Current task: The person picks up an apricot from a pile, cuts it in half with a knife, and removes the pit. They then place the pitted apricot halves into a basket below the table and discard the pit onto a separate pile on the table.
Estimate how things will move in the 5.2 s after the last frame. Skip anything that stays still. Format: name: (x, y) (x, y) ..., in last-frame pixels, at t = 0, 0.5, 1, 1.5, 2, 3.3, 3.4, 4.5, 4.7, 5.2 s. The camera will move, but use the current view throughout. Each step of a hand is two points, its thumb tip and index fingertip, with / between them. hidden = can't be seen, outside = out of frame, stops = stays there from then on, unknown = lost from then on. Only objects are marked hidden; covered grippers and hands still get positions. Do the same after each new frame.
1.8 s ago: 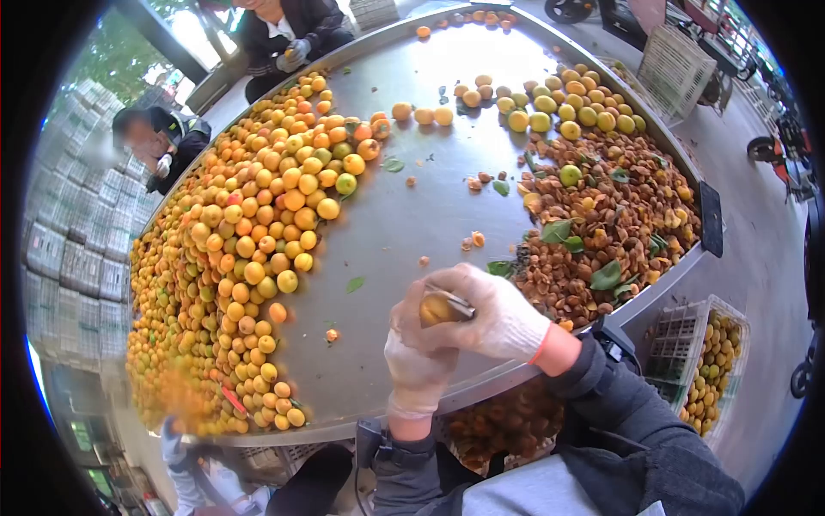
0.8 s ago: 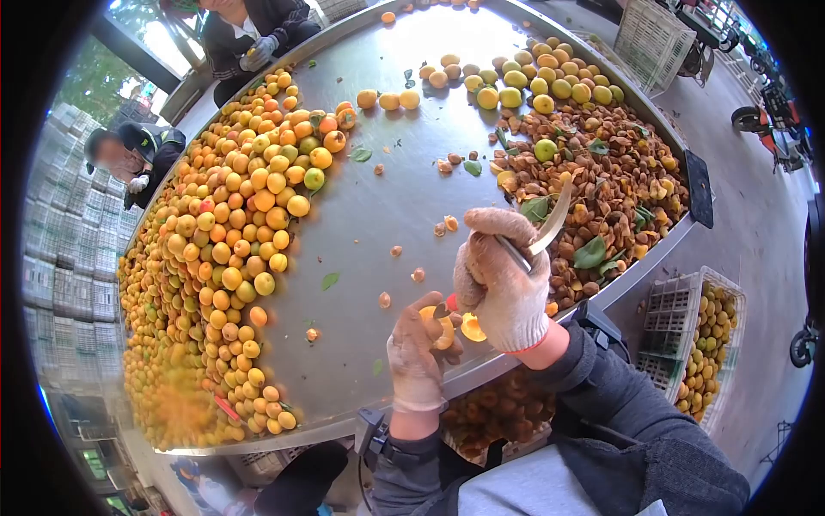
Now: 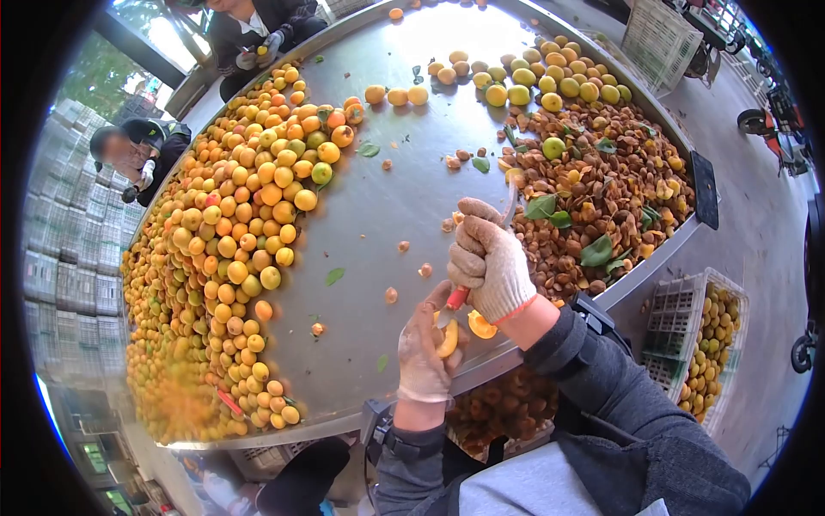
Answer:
red-handled curved knife: (496, 239) (502, 223) (445, 308) (519, 240) (546, 220) (438, 325) (437, 325) (423, 320) (461, 299) (451, 283)
yellow-orange apricot: (447, 338) (394, 300) (404, 305) (488, 318) hidden hidden hidden hidden hidden hidden
yellow apricot: hidden hidden hidden hidden hidden (396, 308) (396, 308) (397, 313) (366, 309) (377, 310)
left hand: (428, 302)/(443, 284) (381, 297)/(384, 280) (400, 306)/(402, 289) (494, 325)/(484, 306) (389, 331)/(360, 296) (381, 317)/(391, 288) (382, 318)/(392, 287) (414, 323)/(386, 288) (379, 315)/(357, 283) (432, 312)/(413, 283)
right hand: (467, 221)/(461, 204) (467, 217)/(465, 198) (438, 316)/(418, 302) (486, 244)/(477, 225) (513, 221)/(500, 211) (435, 334)/(418, 322) (434, 335)/(417, 322) (425, 344)/(421, 352) (448, 321)/(434, 322) (420, 308)/(420, 284)

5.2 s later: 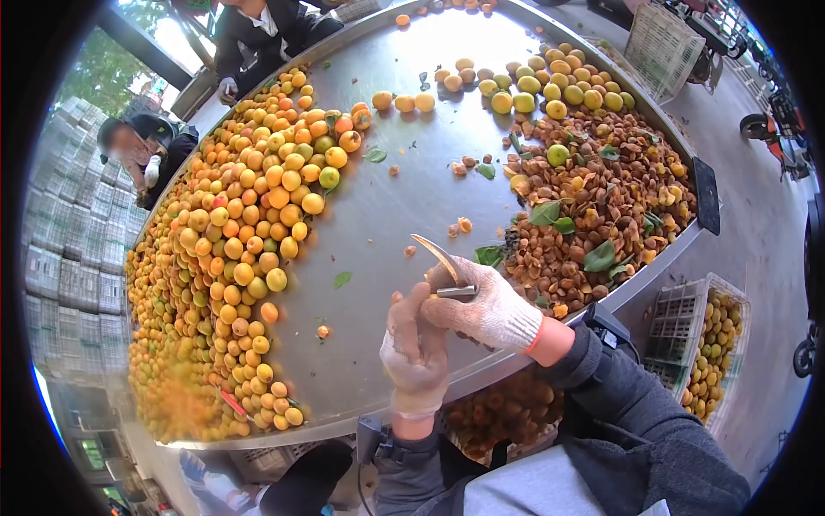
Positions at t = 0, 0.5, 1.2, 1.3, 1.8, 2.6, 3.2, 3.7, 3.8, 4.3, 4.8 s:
red-handled curved knife: (458, 286) (481, 247) (499, 260) (504, 220) (455, 262) (557, 246) (641, 239) (699, 238) (692, 233) (600, 248) (535, 214)
yellow apricot: (384, 313) (394, 314) (445, 302) (444, 306) (405, 289) (499, 332) hidden hidden hidden hidden hidden
left hand: (439, 314)/(421, 286) (365, 306)/(383, 288) (428, 291)/(439, 280) (424, 287)/(439, 278) (386, 294)/(394, 273) (503, 337)/(486, 324) (541, 408)/(542, 394) (532, 403)/(525, 394) (513, 399)/(504, 391) (484, 394)/(469, 375) (281, 307)/(258, 302)
right hand: (427, 310)/(427, 287) (442, 274)/(436, 267) (456, 248)/(449, 229) (465, 222)/(454, 206) (435, 259)/(424, 247) (526, 255)/(518, 249) (619, 241)/(606, 234) (688, 223)/(673, 220) (674, 223)/(664, 215) (577, 232)/(579, 255) (501, 214)/(497, 222)

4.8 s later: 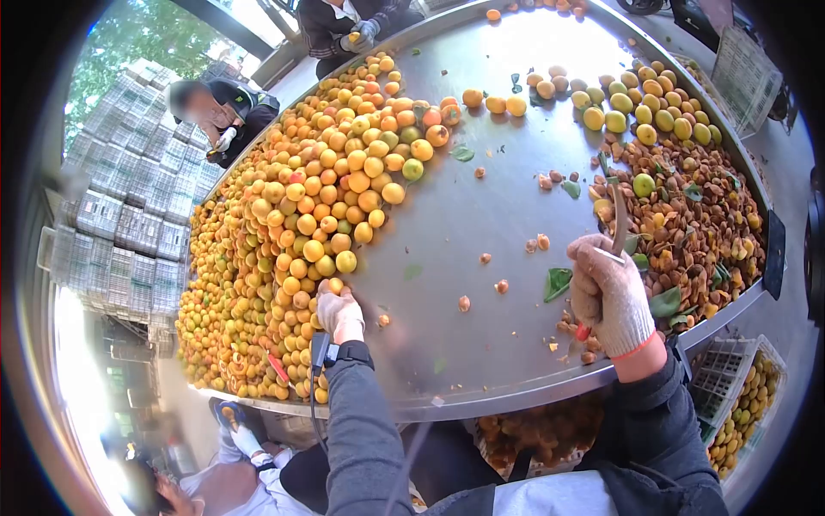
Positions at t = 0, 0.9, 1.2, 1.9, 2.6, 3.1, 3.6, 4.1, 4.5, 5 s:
red-handled curved knife: (615, 254) (510, 341) (531, 317) (499, 342) (533, 322) (524, 335) (526, 316) (543, 295) (590, 275) (592, 278)
orange apricot: (334, 286) (463, 316) (501, 329) (466, 320) (478, 325) (474, 332) (470, 330) (469, 332) (475, 329) (504, 325)
left hand: (345, 289)/(324, 280) (441, 325)/(466, 290) (493, 349)/(491, 309) (466, 337)/(460, 302) (488, 340)/(466, 308) (494, 345)/(471, 305) (482, 338)/(466, 311) (458, 332)/(465, 307) (467, 329)/(470, 305) (501, 331)/(504, 306)
right hand: (582, 248)/(576, 255) (501, 350)/(499, 335) (522, 325)/(519, 305) (493, 354)/(490, 338) (521, 330)/(507, 328) (507, 333)/(504, 334) (497, 328)/(496, 306) (514, 304)/(502, 302) (537, 279)/(533, 262) (557, 262)/(556, 242)

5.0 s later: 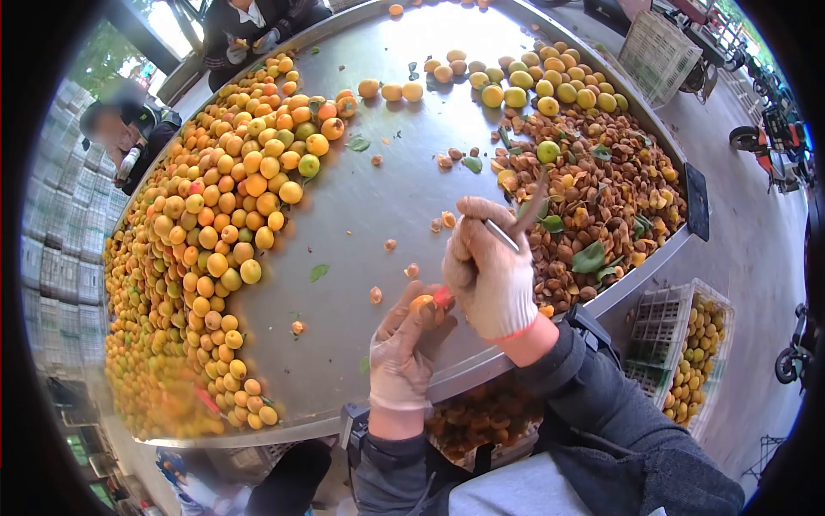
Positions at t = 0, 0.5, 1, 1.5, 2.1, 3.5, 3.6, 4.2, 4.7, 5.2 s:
red-handled curved knife: (508, 236) (409, 318) (486, 245) (506, 231) (346, 273) (324, 276) (324, 278) (345, 287) (270, 329) (230, 343)
orange apricot: (421, 304) (378, 303) (428, 328) (505, 412) hidden hidden hidden hidden hidden hidden
blemished yellow apricot: hidden hidden hidden hidden hidden (323, 208) (332, 219) (736, 185) hidden hidden
left hand: (420, 311)/(418, 286) (372, 312)/(370, 287) (433, 330)/(419, 312) (490, 383)/(461, 335) (384, 303)/(379, 285) (357, 297)/(358, 284) (358, 299)/(357, 286) (382, 309)/(377, 293) (308, 324)/(299, 313) (254, 339)/(254, 328)
right hand: (466, 226)/(463, 205) (411, 314)/(398, 306) (443, 247)/(440, 241) (474, 241)/(465, 231) (459, 169)/(460, 154) (325, 214)/(314, 196) (337, 230)/(320, 214) (748, 182)/(737, 178) (675, 87)/(669, 85) (260, 147)/(264, 130)

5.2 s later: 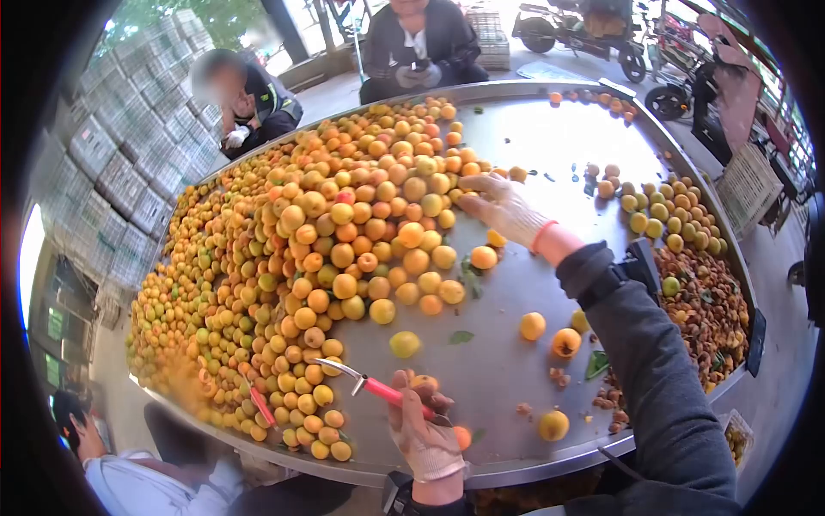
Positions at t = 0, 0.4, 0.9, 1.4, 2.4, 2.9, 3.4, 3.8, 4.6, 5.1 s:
red-handled curved knife: (365, 382) (320, 400) (322, 399) (330, 392) (410, 424) (648, 434) (636, 382) (668, 382) (633, 369) (590, 339)
large yellow-orange apricot: hidden hidden hidden hidden hidden hidden (488, 425) (499, 426) (453, 504) outside
left hand: (405, 390)/(396, 375) (352, 410)/(347, 397) (357, 413)/(358, 399) (362, 409)/(363, 394) (444, 448)/(458, 437) (459, 449)/(462, 428) (498, 426)/(481, 413) (515, 427)/(490, 416) (447, 511)/(425, 489) outside
right hand: (466, 201)/(465, 184) (314, 209)/(323, 192) (312, 257)/(336, 245) (360, 215)/(368, 202) (443, 390)/(432, 373) (651, 431)/(629, 423) (638, 371)/(620, 373) (670, 381)/(649, 382) (619, 374)/(612, 378) (584, 344)/(576, 345)

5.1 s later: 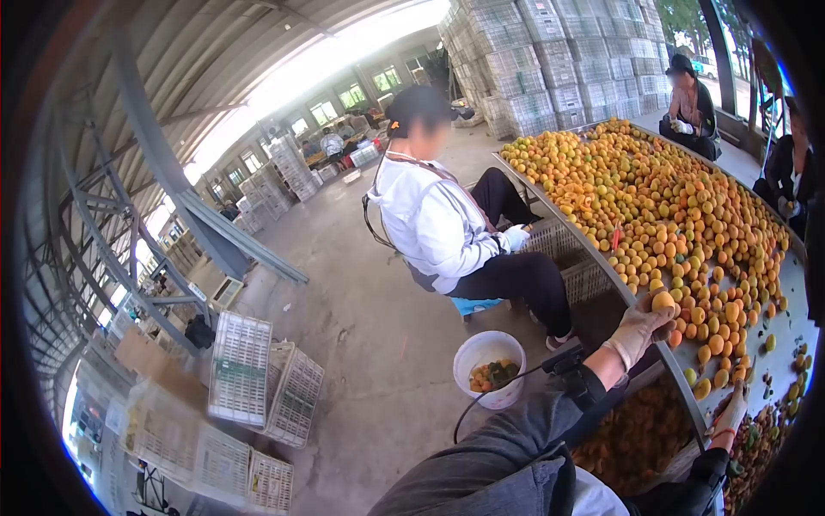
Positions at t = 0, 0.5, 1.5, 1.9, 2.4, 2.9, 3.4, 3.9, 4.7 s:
red-handled curved knife: (744, 384) (756, 385) (722, 358) (723, 359) (715, 378) (727, 367) (750, 371) (719, 405) (762, 377)
large yellow-orange apricot: (663, 303) (680, 322) (727, 333) (731, 335) (732, 344) (735, 332) (734, 366) (724, 354) (724, 380)
left hand: (673, 304)/(670, 290) (671, 321)/(682, 312) (725, 325)/(731, 328) (730, 336)/(734, 322) (733, 358)/(738, 334) (736, 343)/(741, 328) (732, 376)/(741, 361) (726, 332)/(731, 348) (731, 358)/(727, 374)
right hand: (741, 381)/(737, 381) (753, 380)/(751, 382) (715, 359)/(723, 356) (717, 357)/(722, 352) (713, 368)/(715, 366) (721, 372)/(720, 366) (741, 363)/(739, 363) (715, 410)/(712, 411) (762, 358)/(767, 352)

